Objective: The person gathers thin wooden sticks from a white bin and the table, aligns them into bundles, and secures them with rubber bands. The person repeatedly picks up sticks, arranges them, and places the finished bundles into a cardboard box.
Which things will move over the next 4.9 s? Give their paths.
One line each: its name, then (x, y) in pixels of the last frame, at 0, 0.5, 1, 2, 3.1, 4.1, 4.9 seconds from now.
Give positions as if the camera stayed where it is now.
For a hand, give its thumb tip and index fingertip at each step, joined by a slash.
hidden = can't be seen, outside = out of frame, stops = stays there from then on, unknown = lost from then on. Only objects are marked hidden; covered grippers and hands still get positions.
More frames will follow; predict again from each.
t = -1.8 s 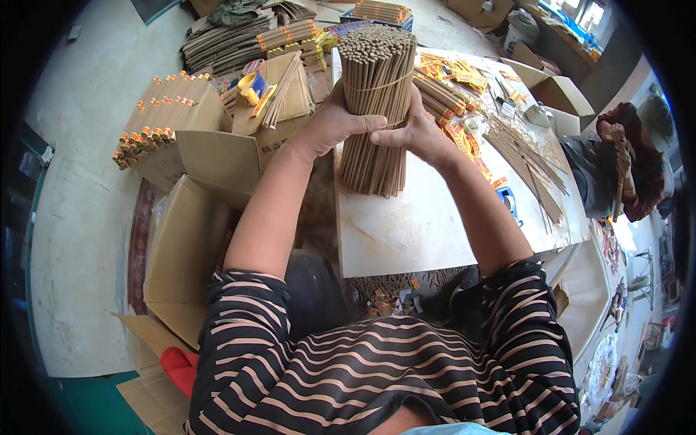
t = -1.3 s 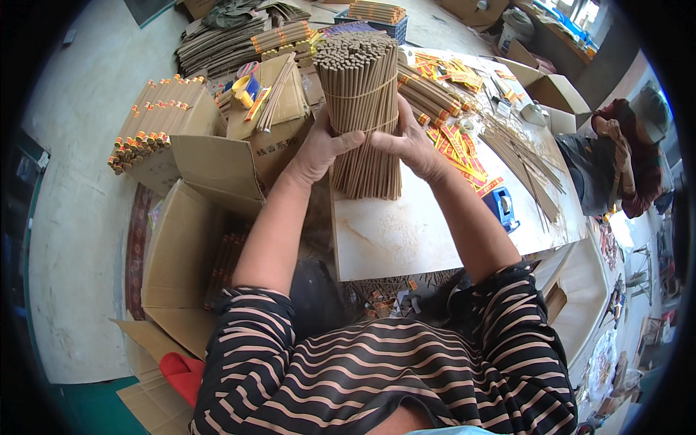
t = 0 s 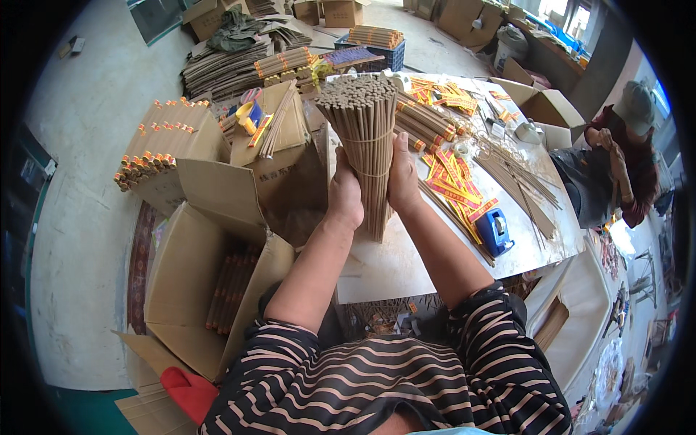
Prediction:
bundle of thin brown sticks: (367, 152) (376, 156) (367, 153) (379, 148) (378, 153) (224, 187) (214, 194)
thin yellow rubber band: (365, 140) (376, 146) hidden hidden (378, 151) (163, 197) (150, 212)
thin yellow rubber band: (372, 175) (378, 178) (367, 151) (381, 143) (373, 176) (195, 191) (179, 203)
left hand: (342, 143)/(365, 135) (337, 104)/(356, 95) (343, 101)/(363, 98) (337, 112)/(367, 106) (398, 188)/(360, 134) (217, 183)/(215, 166) (197, 197)/(201, 178)
right hand: (406, 130)/(371, 126) (408, 95)/(367, 95) (403, 104)/(374, 90) (413, 100)/(379, 91) (428, 117)/(384, 116) (395, 243)/(418, 216) (365, 222)/(379, 199)

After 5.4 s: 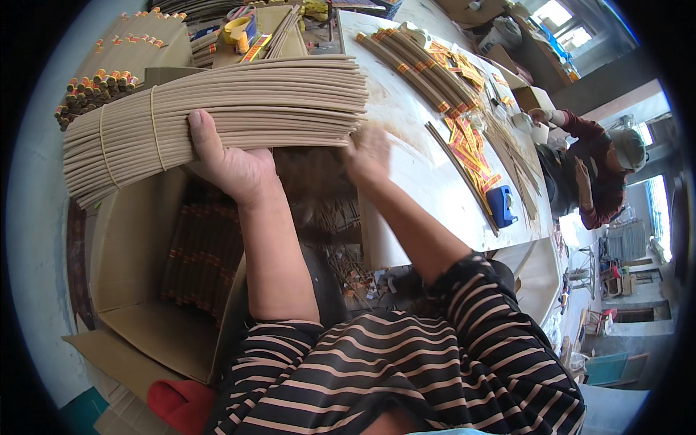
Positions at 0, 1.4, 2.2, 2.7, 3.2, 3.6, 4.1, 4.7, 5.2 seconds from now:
bundle of thin brown sticks: hidden (224, 94) (460, 118) (474, 122) (479, 129) (482, 131) (484, 126) (515, 131) (454, 115)
thin yellow rubber band: hidden hidden (475, 96) (474, 120) (480, 125) (489, 118) (485, 119) (517, 122) (461, 90)
thin yellow rubber band: hidden hidden (459, 127) (460, 142) (470, 146) (477, 141) (474, 138) (496, 148) (453, 119)
right hand: (343, 141)/(372, 129) (425, 116)/(414, 107) (463, 145)/(463, 96) (474, 164)/(469, 99) (487, 169)/(473, 105) (486, 168)/(477, 105) (501, 156)/(477, 104) (512, 169)/(494, 107) (471, 153)/(457, 108)

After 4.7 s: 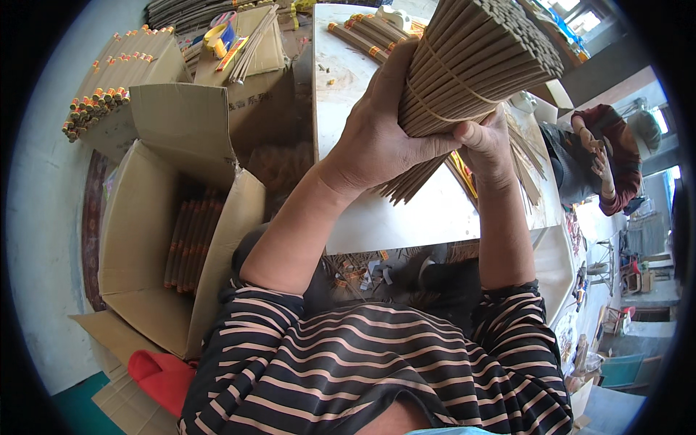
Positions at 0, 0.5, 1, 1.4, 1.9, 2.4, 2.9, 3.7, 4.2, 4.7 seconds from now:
bundle of thin brown sticks: (455, 89) (391, 86) (194, 85) (184, 110) (164, 117) (196, 103) (296, 99) (532, 142) (505, 148) (522, 147)
thin yellow rubber band: (455, 78) (393, 58) (100, 85) (83, 149) (77, 170) (94, 134) (212, 37) (421, 81) (475, 111) (479, 107)
thin yellow rubber band: (433, 112) (389, 91) (142, 74) (104, 136) (94, 159) (125, 120) (241, 44) (417, 89) (468, 117) (481, 118)
left hand: (452, 160)/(408, 41) (411, 146)/(369, 76) (197, 95)/(214, 49) (137, 134)/(158, 93) (116, 154)/(136, 110) (146, 133)/(175, 85) (238, 89)/(282, 70) (525, 107)/(525, 112) (509, 137)/(501, 144) (480, 119)/(473, 117)
right hand: (450, 133)/(438, 71) (403, 123)/(401, 80) (211, 47)/(241, 22) (429, 151)/(441, 142) (304, 115)/(299, 114) (360, 69)/(312, 63) (435, 120)/(384, 128) (543, 203)/(538, 185) (526, 184)/(523, 178) (527, 168)/(527, 161)

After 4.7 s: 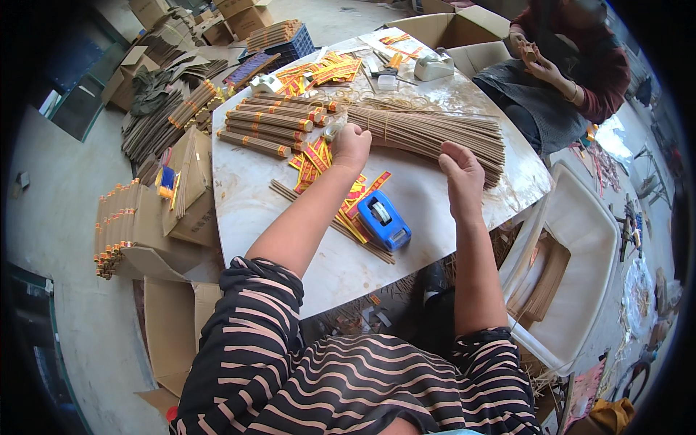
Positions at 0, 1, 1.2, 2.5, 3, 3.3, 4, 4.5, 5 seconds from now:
bundle of thin brown sticks: (424, 135) (429, 132) (428, 133) (430, 135) (431, 137) (428, 134) (428, 138) (436, 132) (437, 143)
thin yellow rubber band: (362, 122) (353, 108) (342, 103) hidden hidden hidden hidden hidden hidden
thin yellow rubber band: (386, 127) (386, 127) (386, 127) (347, 116) (341, 118) (338, 115) hidden hidden hidden
left hand: (371, 133)/(364, 136) (356, 116)/(351, 119) (339, 108)/(335, 114) (346, 111)/(339, 113) (334, 117)/(331, 117) (333, 117)/(329, 115) (320, 110)/(316, 108) (341, 98)/(335, 88) (468, 116)/(463, 102)
right hand: (442, 158)/(444, 146) (423, 150)/(427, 113) (424, 151)/(426, 115) (425, 154)/(427, 119) (425, 156)/(427, 120) (422, 159)/(424, 122) (422, 177)/(420, 130) (427, 162)/(416, 125) (465, 168)/(463, 153)

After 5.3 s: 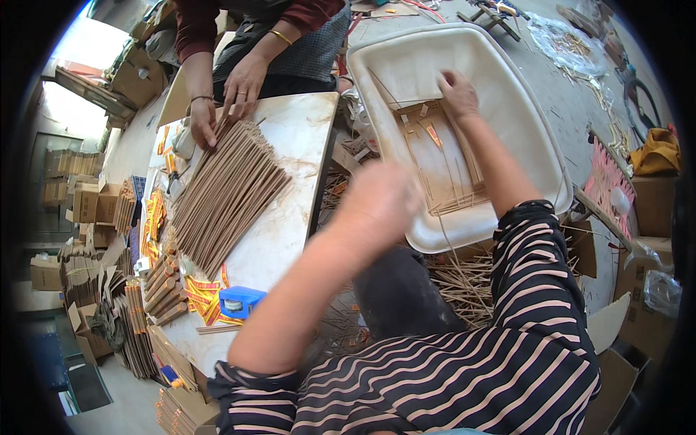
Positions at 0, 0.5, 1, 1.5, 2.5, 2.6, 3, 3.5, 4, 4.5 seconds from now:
bundle of thin brown sticks: (470, 147) (470, 147) (469, 138) (464, 138) (430, 152) (427, 152) (418, 155) (419, 154) (422, 152) (422, 146)
left hand: (412, 196)/(404, 184) (408, 211)/(403, 187) (406, 198)/(402, 170) stops
right hand: (434, 83)/(436, 77) (477, 158)/(491, 154) (475, 163)/(489, 161) (473, 171)/(489, 160) (437, 159)/(453, 151) (429, 159)/(441, 158) (417, 157)/(423, 162) (418, 160)/(421, 160) (429, 161)/(428, 160) (435, 151)/(432, 150)

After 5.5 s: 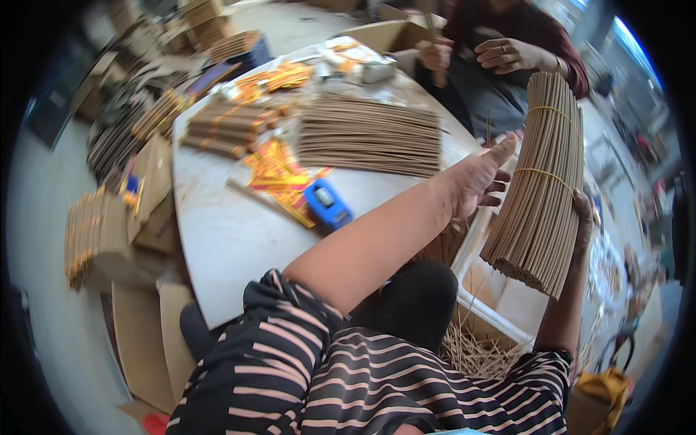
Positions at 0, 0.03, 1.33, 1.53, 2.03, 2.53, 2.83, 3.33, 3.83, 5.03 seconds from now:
bundle of thin brown sticks: (544, 185) (540, 179) (144, 184) (141, 185) (138, 200) (153, 195) (153, 195) (144, 207) (159, 201) (154, 198)
left hand: (514, 142)/(516, 164) (507, 127)/(516, 154) (110, 184)/(124, 148) (111, 179)/(118, 147) (91, 189)/(114, 161) (117, 183)/(146, 161) (126, 182)/(144, 163) (114, 193)/(131, 171) (137, 209)/(162, 189) (165, 220)/(140, 195)
right hand: (574, 198)/(559, 187) (571, 191)/(555, 179) (153, 197)/(155, 164) (147, 191)/(147, 157) (134, 154)/(139, 142) (135, 163)/(139, 162) (135, 167)/(133, 170) (133, 177)/(135, 169) (166, 194)/(165, 186) (155, 181)/(158, 164)

